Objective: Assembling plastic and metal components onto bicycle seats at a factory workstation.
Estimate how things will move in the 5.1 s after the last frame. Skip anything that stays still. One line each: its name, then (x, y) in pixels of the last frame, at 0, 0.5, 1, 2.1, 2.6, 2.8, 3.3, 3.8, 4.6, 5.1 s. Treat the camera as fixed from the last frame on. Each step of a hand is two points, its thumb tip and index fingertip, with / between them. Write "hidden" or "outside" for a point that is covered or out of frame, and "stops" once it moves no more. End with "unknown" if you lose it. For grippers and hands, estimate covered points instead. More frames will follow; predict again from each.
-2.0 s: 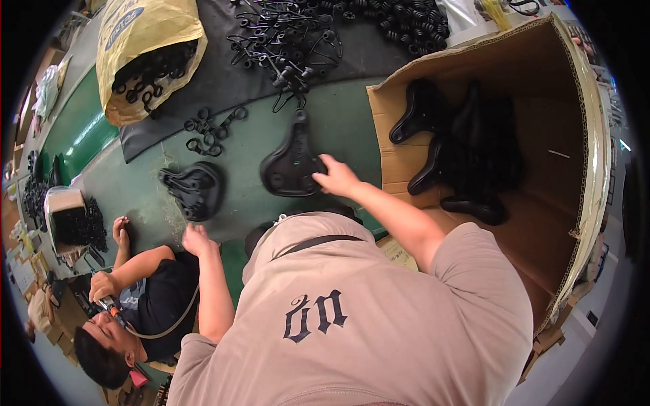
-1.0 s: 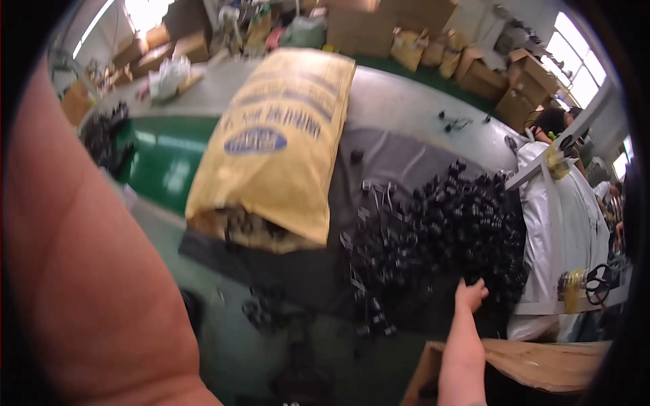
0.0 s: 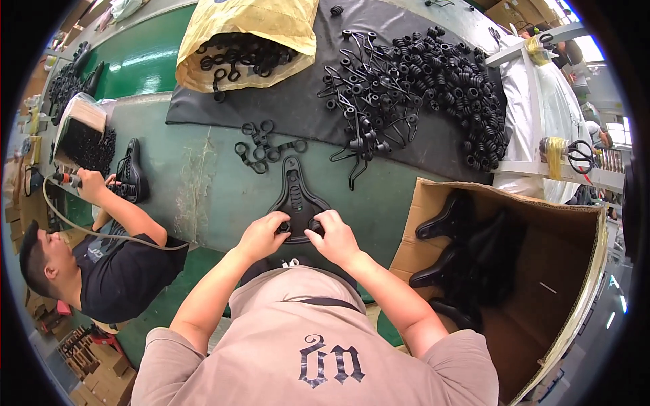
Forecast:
black bicycle seat: (297, 205) (299, 202) (303, 219) (295, 203) (302, 208) (297, 204) (299, 189) (302, 207) (209, 202) (130, 187)
black bicycle seat: (449, 216) (449, 216) (449, 216) (449, 216) (449, 216) (449, 216) (449, 216) (449, 216) (444, 220) (302, 216)
black metal seat rail: hidden hidden (359, 107) (343, 217) (314, 195) (294, 205) (300, 184) (303, 202) (204, 200) (187, 162)
black plastic double-ring link: hidden (249, 163) (246, 174) (288, 222) (299, 224) (291, 224) hidden hidden hidden hidden
left hand: (285, 236)/(287, 219) (280, 236)/(285, 222) (240, 188)/(242, 170) (279, 231)/(284, 213) (280, 234)/(285, 216) (284, 232)/(287, 213) (287, 181)/(281, 180) (288, 203)/(279, 195) (193, 219)/(197, 217) (284, 210)/(275, 195)
right hand: (308, 232)/(316, 218) (305, 235)/(309, 224) (343, 121)/(351, 117) (339, 231)/(355, 205) (313, 176)/(315, 187) (291, 196)/(311, 188) (289, 193)/(309, 172) (289, 213)/(306, 190) (405, 217)/(407, 215) (394, 134)/(398, 128)

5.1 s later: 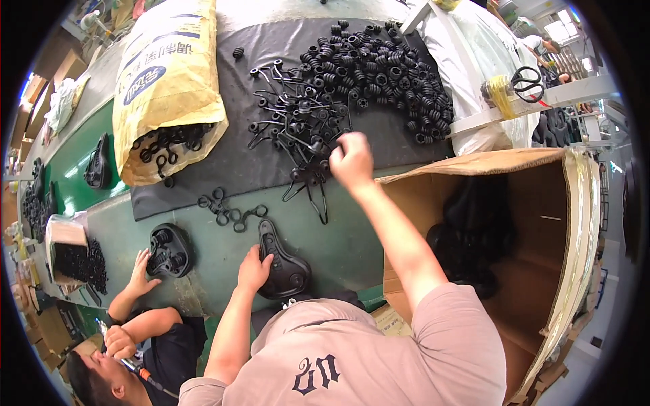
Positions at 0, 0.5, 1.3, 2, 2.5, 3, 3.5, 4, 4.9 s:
black bicycle seat: (281, 266) (287, 249) (287, 258) (289, 254) (286, 244) (282, 239) (286, 240) (287, 238) (287, 254)
black plastic double-ring link: (250, 217) (250, 217) (250, 217) (250, 217) (250, 217) (250, 217) (250, 217) (250, 217) (253, 265)
black coil spring: hidden hidden hidden hidden hidden (288, 271) (276, 278) (277, 272) (278, 280)
black coil spring: hidden hidden hidden hidden (371, 215) (296, 275) (302, 280) (304, 266) (306, 273)
left hand: (269, 257)/(257, 246) (275, 253)/(265, 240) (273, 258)/(261, 245) (275, 241)/(265, 234) (269, 261)/(260, 249) (296, 255)/(285, 239) (277, 271)/(272, 256) (289, 260)/(276, 245) (253, 279)/(248, 274)
right hand: (339, 149)/(339, 141) (390, 52)/(400, 50) (368, 83)/(366, 82) (365, 146)/(363, 131) (363, 218)/(362, 203) (299, 243)/(292, 232) (306, 250)/(298, 244) (302, 253)/(298, 247) (333, 210)/(342, 193)

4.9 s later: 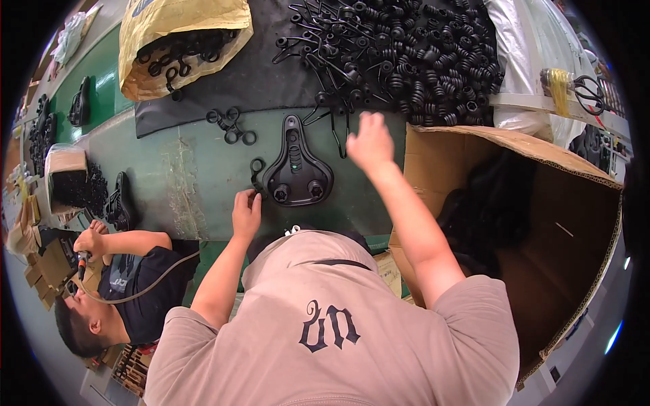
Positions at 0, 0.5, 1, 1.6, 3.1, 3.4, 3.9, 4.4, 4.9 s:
black bicycle seat: (297, 167) (297, 167) (297, 167) (294, 159) (124, 190) stops
black bicycle seat: (459, 218) (459, 218) (459, 218) (459, 218) (428, 193) (352, 177) (323, 162) (278, 162) (278, 162)
black bicycle seat: hidden hidden hidden hidden hidden (439, 237) (439, 237) (398, 208) (342, 171)
black bicycle seat: hidden hidden hidden hidden (478, 162) (478, 162) (478, 162) (471, 160) (403, 173)
black metal seat rail: (342, 130) (366, 136) (366, 158) (294, 150) (186, 171) (186, 171) (186, 171) hidden hidden
black plastic double-ring link: (256, 178) (260, 179) (286, 179) (292, 175) hidden hidden hidden hidden hidden
left hand: (254, 195)/(249, 189) (248, 173)/(257, 157) (277, 181)/(274, 162) (285, 186)/(285, 167) (255, 175)/(254, 174) (334, 199)/(309, 183) (293, 158)/(288, 141) (382, 210)/(370, 190) (321, 216)/(323, 204)
right hand: (353, 136)/(365, 120) (379, 148)/(384, 142) (360, 177)/(373, 149) (289, 141)/(302, 133) (434, 190)/(450, 188) (411, 174)/(417, 169) (456, 205)/(477, 199) (480, 166)/(479, 168) (395, 189)/(406, 188)

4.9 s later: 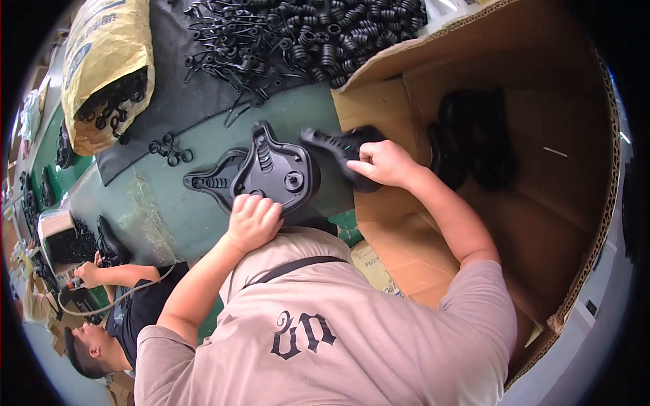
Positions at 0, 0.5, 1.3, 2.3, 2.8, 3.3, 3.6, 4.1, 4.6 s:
black bicycle seat: (218, 180) (218, 180) (219, 191) stops
black bicycle seat: (350, 152) (332, 186) stops
black bicycle seat: (447, 154) (443, 168) (379, 156) stops
black metal seat rail: hidden hidden hidden hidden hidden (240, 64) (233, 67) (282, 121) (280, 153)
black plastic double-ring link: hidden hidden (166, 160) (166, 160) (166, 160) (166, 160) (168, 159) (181, 186) (210, 209)
black coil spring: hidden hidden (356, 50) (234, 202) (237, 200) (234, 207) stops
left hand: (278, 220)/(275, 209) (277, 197)/(273, 189) (206, 203)/(199, 187) (220, 214)/(211, 198) (230, 215)/(223, 202) (228, 224)/(223, 215) (184, 174)/(170, 164) (188, 190)/(187, 189) (213, 208)/(206, 193)
right hand: (350, 170)/(365, 165) (437, 163)/(450, 147) (347, 60)/(355, 51) (230, 200)/(244, 196) (234, 200)/(236, 196) (238, 82)/(240, 68) (239, 66)/(237, 61) (266, 124)/(260, 121) (279, 178)/(285, 143)

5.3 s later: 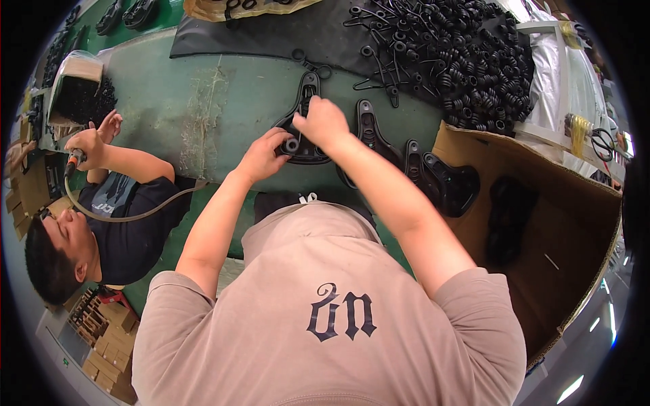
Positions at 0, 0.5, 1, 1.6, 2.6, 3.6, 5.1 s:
black bicycle seat: (306, 127) (312, 104) (240, 110) (135, 117) stops
black bicycle seat: (371, 144) (371, 144) (346, 141) (331, 139) (338, 139) (332, 135) (324, 128)
black metal seat rail: (303, 124) (306, 103) (230, 108) hidden hidden hidden hidden
black plastic double-ring link: (311, 64) (311, 64) (311, 64) (311, 64) (311, 64) (311, 64) (275, 112)
black coil spring: hidden hidden hidden hidden (355, 120) (307, 154) (300, 140)
black coil spring: hidden hidden hidden (445, 103) (365, 119) (345, 157) (338, 147)
left hand: (286, 158)/(291, 137) (294, 110)/(285, 107) (215, 142)/(219, 142) (302, 142)/(290, 133) (344, 149)/(356, 124) (306, 161)/(308, 143) (257, 108)/(266, 96)
right hand: (296, 113)/(314, 105) (297, 121)/(316, 95) (350, 135)/(358, 135) (435, 107)/(439, 99) (368, 129)/(373, 108) (341, 164)/(343, 149) (372, 134)/(377, 124)

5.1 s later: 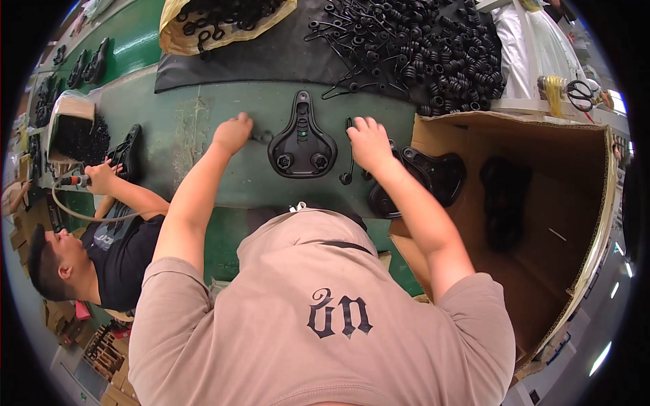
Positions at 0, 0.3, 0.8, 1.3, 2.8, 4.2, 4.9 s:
black bicycle seat: (302, 144) (302, 144) (302, 144) (308, 137) (128, 153) stops
black bicycle seat: (391, 191) (391, 191) (391, 191) (391, 191) (302, 146) (305, 146) (306, 157)
black metal seat rail: (350, 152) (350, 154) (297, 137) (307, 131) (209, 113) hidden hidden
black plastic double-ring link: (258, 136) (289, 159) (295, 160) hidden hidden hidden hidden
black coil spring: hidden hidden hidden hidden hidden (288, 164) (289, 180)
black coil spring: hidden hidden hidden hidden (435, 102) (321, 165) (323, 179)
left hand: (242, 135)/(249, 123) (280, 165)/(277, 144) (287, 174)/(286, 153) (298, 131)/(289, 126) (285, 139)/(278, 123) (293, 174)/(291, 159) (214, 72)/(198, 73)
right hand: (353, 144)/(356, 134) (346, 159)/(368, 135) (294, 132)/(311, 121) (297, 137)/(315, 111) (418, 109)/(428, 107) (316, 175)/(323, 161) (348, 80)/(350, 69)

